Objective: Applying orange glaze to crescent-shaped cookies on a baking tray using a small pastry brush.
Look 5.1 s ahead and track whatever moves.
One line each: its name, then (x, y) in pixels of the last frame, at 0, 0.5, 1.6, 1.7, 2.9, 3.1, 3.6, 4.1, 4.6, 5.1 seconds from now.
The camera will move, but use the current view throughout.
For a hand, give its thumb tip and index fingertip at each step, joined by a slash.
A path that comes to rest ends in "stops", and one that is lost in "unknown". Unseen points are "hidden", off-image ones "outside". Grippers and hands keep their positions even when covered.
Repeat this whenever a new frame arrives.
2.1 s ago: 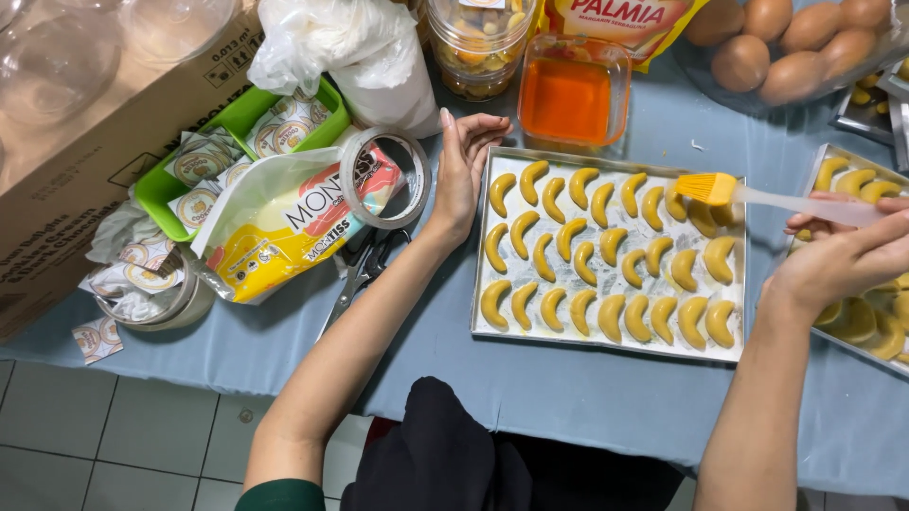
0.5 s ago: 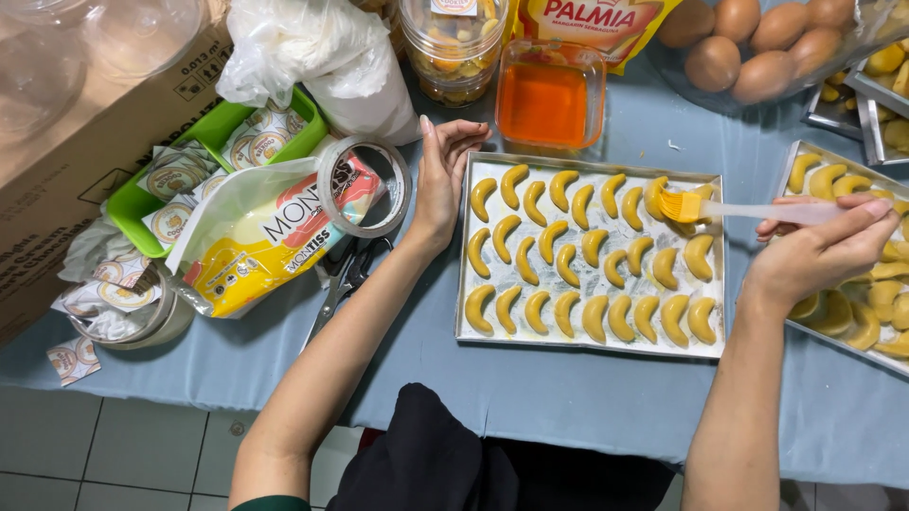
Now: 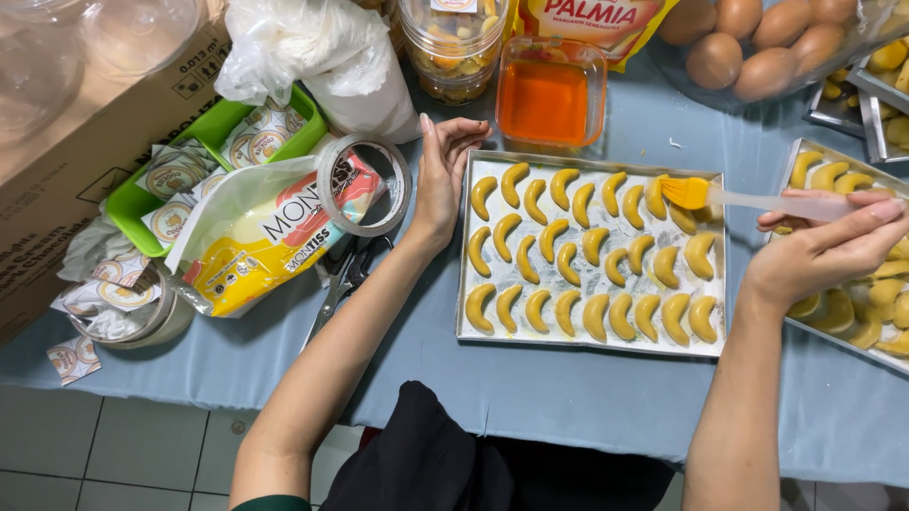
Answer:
pastry brush with orange silicone head and clear handle: (760, 202) (737, 199) (697, 171) (663, 168) (757, 163) (781, 203) (782, 222) (776, 215) (776, 218) (783, 197)
right hand: (890, 213)/(848, 207) (842, 219)/(813, 204) (784, 220)/(768, 214) (730, 212)/(719, 215) (871, 192)/(847, 185) (903, 209)/(882, 202) (901, 218)/(881, 210) (907, 209)/(878, 208) stops

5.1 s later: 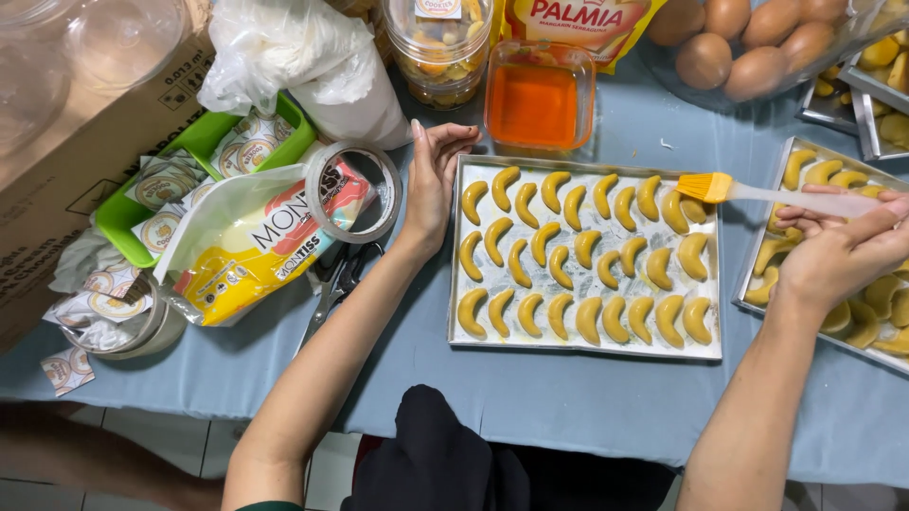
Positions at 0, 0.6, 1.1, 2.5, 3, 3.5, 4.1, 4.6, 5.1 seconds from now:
pastry brush with orange silicone head and clear handle: (775, 196) (753, 203) (760, 224) (630, 158) (639, 155) (782, 198) (792, 213) (785, 223) (794, 216)
right hand: (903, 206)/(873, 201) (861, 215)/(839, 207) (887, 234)/(855, 219) (704, 195)/(678, 174) (724, 195)/(698, 177) outside/(886, 209) outside/(886, 210) outside/(884, 212) outside/(848, 215)

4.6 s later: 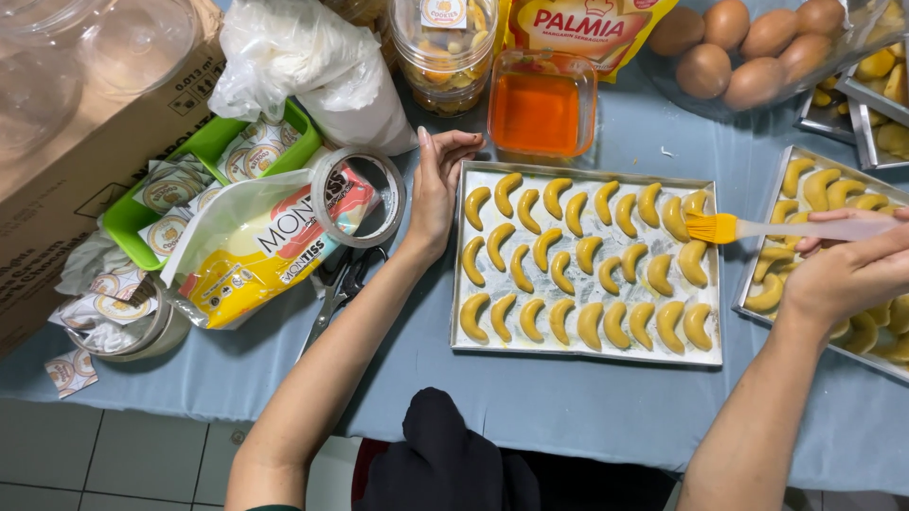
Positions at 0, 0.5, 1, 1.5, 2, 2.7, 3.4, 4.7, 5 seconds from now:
pastry brush with orange silicone head and clear handle: (784, 230) (792, 223) (695, 147) (618, 155) (635, 168) (677, 191) (642, 268) (647, 264) (659, 187)
right hand: outside/(881, 219) (908, 228)/(846, 222) (797, 192)/(766, 165) (685, 197)/(662, 168) (716, 195)/(696, 189) (773, 194)/(748, 199) (705, 196)/(690, 211) (715, 197)/(697, 210) (762, 196)/(733, 191)

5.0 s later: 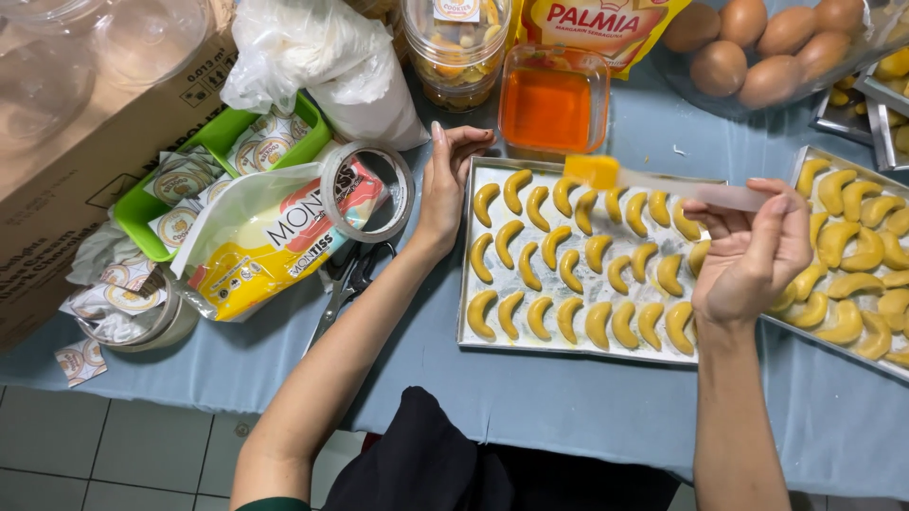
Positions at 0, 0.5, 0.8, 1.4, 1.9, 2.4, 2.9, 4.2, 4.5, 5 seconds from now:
pastry brush with orange silicone head and clear handle: (672, 186) (635, 160) (655, 159) (664, 258) (647, 269) (659, 281) (656, 266) (646, 150) (631, 155) (650, 162)
left hand: (435, 130)/(484, 136) (435, 129)/(485, 137) (436, 130)/(484, 137) (435, 131)/(484, 136) (435, 132)/(484, 137) (436, 131)/(485, 137) (437, 130)/(486, 137) (434, 135)/(462, 140) (440, 138)/(485, 129) (425, 139)/(474, 149)
right hand: (779, 196)/(748, 190) (705, 199)/(683, 177) (740, 190)/(717, 178) (749, 190)/(723, 206) (712, 194)/(689, 217) (720, 195)/(696, 221) (734, 191)/(706, 210) (721, 198)/(699, 169) (698, 199)/(677, 172) (726, 198)/(708, 185)

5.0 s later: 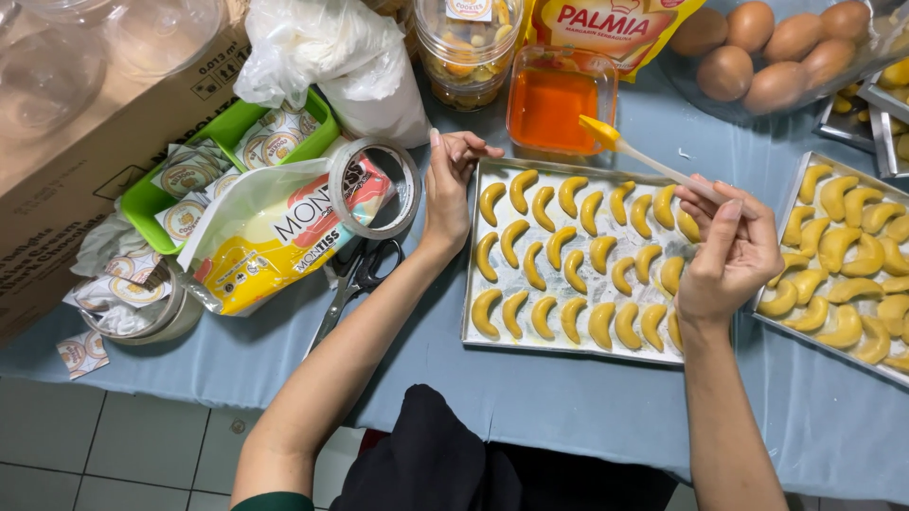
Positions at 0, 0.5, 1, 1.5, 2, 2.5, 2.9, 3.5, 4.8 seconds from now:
pastry brush with orange silicone head and clear handle: (658, 165) (660, 169) (654, 167) (634, 268) (631, 265) (593, 279) (612, 261) (597, 280) (585, 267)
left hand: (434, 137)/(481, 148) (434, 138)/(460, 163) (438, 137)/(462, 164) (435, 137)/(468, 167) (439, 137)/(460, 154) (438, 136)/(466, 149) stops
right hand: (733, 201)/(715, 188) (736, 200)/(721, 192) (733, 201)/(718, 195) (698, 202)/(682, 217) (696, 198)/(676, 215) (655, 215)/(635, 225) (694, 209)/(671, 217) (657, 215)/(635, 226) (671, 220)/(646, 224)

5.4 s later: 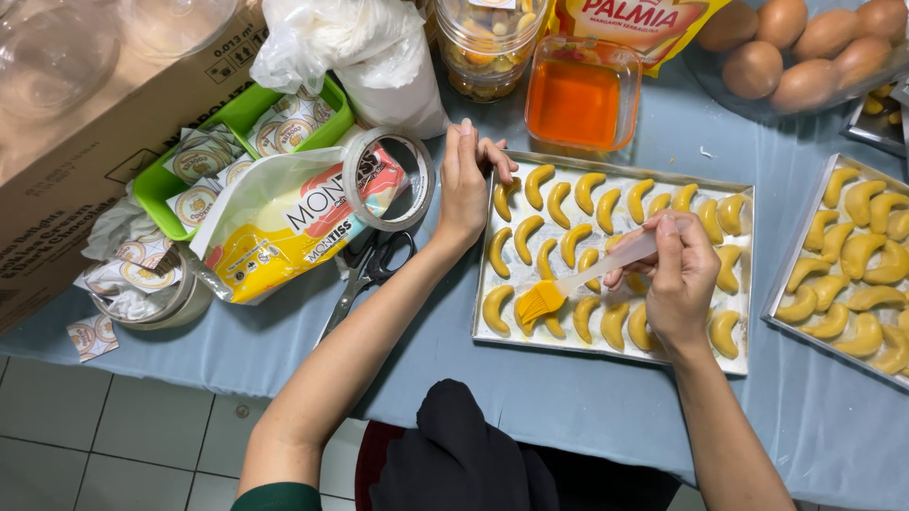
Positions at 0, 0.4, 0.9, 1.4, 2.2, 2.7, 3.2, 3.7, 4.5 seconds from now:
pastry brush with orange silicone head and clear handle: (591, 273) (595, 269) (602, 266) (595, 274) (661, 160) (652, 162) (669, 164) (673, 163) (570, 264)
right hand: (673, 221)/(647, 228) (678, 221)/(658, 231) (695, 220)/(674, 228) (686, 224)/(662, 229) (731, 212)/(715, 200) (712, 209)/(694, 193) (744, 214)/(725, 203) (748, 211)/(728, 201) (669, 228)/(643, 238)

